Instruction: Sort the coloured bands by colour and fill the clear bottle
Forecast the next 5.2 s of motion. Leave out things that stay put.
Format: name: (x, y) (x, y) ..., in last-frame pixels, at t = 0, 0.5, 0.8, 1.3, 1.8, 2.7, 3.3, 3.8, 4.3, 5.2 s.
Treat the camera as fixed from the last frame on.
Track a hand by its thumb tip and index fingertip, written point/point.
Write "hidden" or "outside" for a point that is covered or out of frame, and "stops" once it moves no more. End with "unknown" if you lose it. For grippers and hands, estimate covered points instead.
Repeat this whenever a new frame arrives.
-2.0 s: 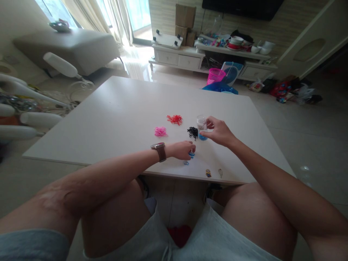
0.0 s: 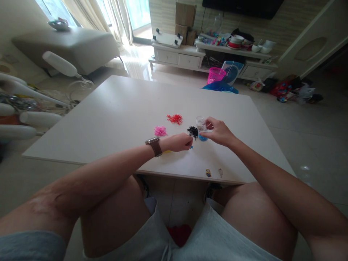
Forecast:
clear plastic bottle: (202, 129) (199, 133) (199, 134) (198, 134) (198, 131) (194, 139) (193, 140) (193, 139) (193, 139) (190, 141)
bunch of blue bands: (191, 147) (191, 127) (193, 132) (193, 135) hidden hidden hidden hidden hidden hidden
bunch of yellow bands: hidden hidden hidden hidden hidden hidden (171, 149) (172, 148) (178, 135) (191, 134)
left hand: (189, 147)/(189, 149) (189, 127)/(188, 129) (190, 132)/(191, 133) (190, 132)/(190, 129) (187, 118)/(190, 117) (175, 133)/(175, 132) (170, 150)/(173, 147) (170, 147)/(173, 148) (179, 134)/(178, 134) (190, 132)/(192, 135)
right hand: (200, 134)/(204, 128) (200, 139)/(201, 134) (200, 140)/(199, 135) (199, 141)/(198, 136) (197, 138)/(198, 128) (194, 144)/(194, 138) (194, 145)/(193, 139) (194, 145)/(194, 139) (194, 145)/(194, 139) (192, 146)/(191, 139)

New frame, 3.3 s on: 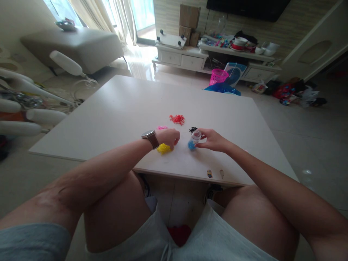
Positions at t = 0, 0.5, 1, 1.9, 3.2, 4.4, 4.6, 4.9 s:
bunch of yellow bands: (172, 149) (174, 148) (179, 135) (193, 135) (192, 143) stops
left hand: (171, 149)/(174, 147) (172, 147)/(174, 148) (181, 134)/(180, 134) (192, 132)/(194, 135) (163, 138)/(165, 138) (170, 137)/(172, 138) (171, 140)/(174, 141) (171, 144)/(172, 143)

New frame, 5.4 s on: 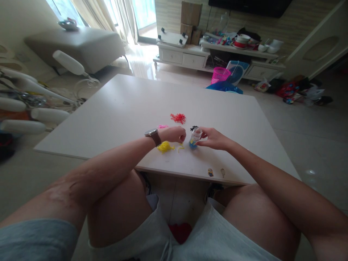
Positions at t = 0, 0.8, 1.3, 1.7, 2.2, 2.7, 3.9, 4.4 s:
bunch of yellow bands: (181, 147) (183, 148) (181, 150) (178, 150) (179, 147) (192, 126) (194, 133) (193, 133)
left hand: (180, 142)/(182, 142) (182, 148)/(183, 147) (180, 148)/(182, 149) (177, 149)/(180, 150) (177, 146)/(179, 148) (190, 125)/(191, 127) (195, 130)/(197, 131) (192, 130)/(197, 132)

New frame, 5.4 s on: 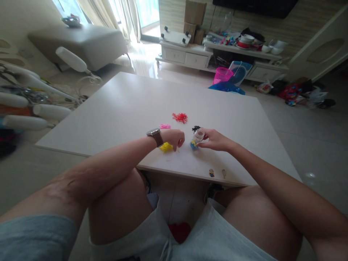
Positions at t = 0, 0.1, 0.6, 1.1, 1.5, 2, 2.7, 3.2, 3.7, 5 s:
bunch of yellow bands: hidden hidden (171, 142) (170, 142) (182, 135) (197, 133) hidden hidden hidden hidden
bunch of yellow bands: hidden hidden hidden hidden hidden hidden hidden (167, 145) (172, 138) (198, 135)
left hand: (174, 150)/(178, 148) (174, 150)/(177, 149) (170, 142)/(172, 142) (169, 142)/(170, 143) (180, 134)/(181, 134) (195, 130)/(198, 135) (182, 128)/(188, 130) (166, 147)/(169, 145) (170, 138)/(170, 138) (200, 131)/(200, 137)

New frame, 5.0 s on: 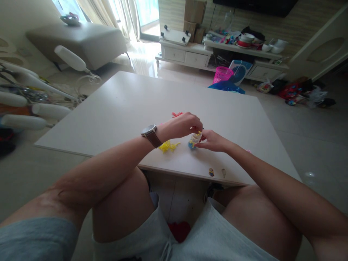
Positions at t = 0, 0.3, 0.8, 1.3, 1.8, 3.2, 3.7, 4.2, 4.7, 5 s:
bunch of yellow bands: hidden hidden hidden (171, 149) (192, 130) (196, 135) (195, 136) hidden hidden hidden
left hand: (200, 131)/(200, 136) (199, 131)/(201, 133) (177, 143)/(179, 139) (171, 150)/(173, 148) (191, 130)/(189, 130) (199, 132)/(198, 136) (199, 130)/(199, 134) (180, 143)/(178, 141) (171, 148)/(172, 146) (165, 143)/(166, 140)

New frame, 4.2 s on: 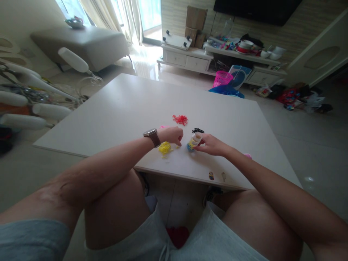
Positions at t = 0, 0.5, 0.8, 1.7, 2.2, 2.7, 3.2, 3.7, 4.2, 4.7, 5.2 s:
bunch of yellow bands: hidden hidden (165, 145) (170, 138) (200, 132) (195, 138) hidden hidden hidden hidden hidden
bunch of yellow bands: hidden hidden hidden hidden hidden hidden (164, 149) (164, 150) (173, 140) (196, 131) (198, 136)
left hand: (180, 146)/(178, 143) (171, 150)/(172, 148) (165, 145)/(166, 142) (169, 137)/(168, 138) (200, 133)/(199, 133) (195, 134)/(196, 137) (182, 128)/(184, 130) (165, 152)/(166, 149) (174, 141)/(172, 141) (196, 132)/(194, 133) (197, 135)/(199, 138)

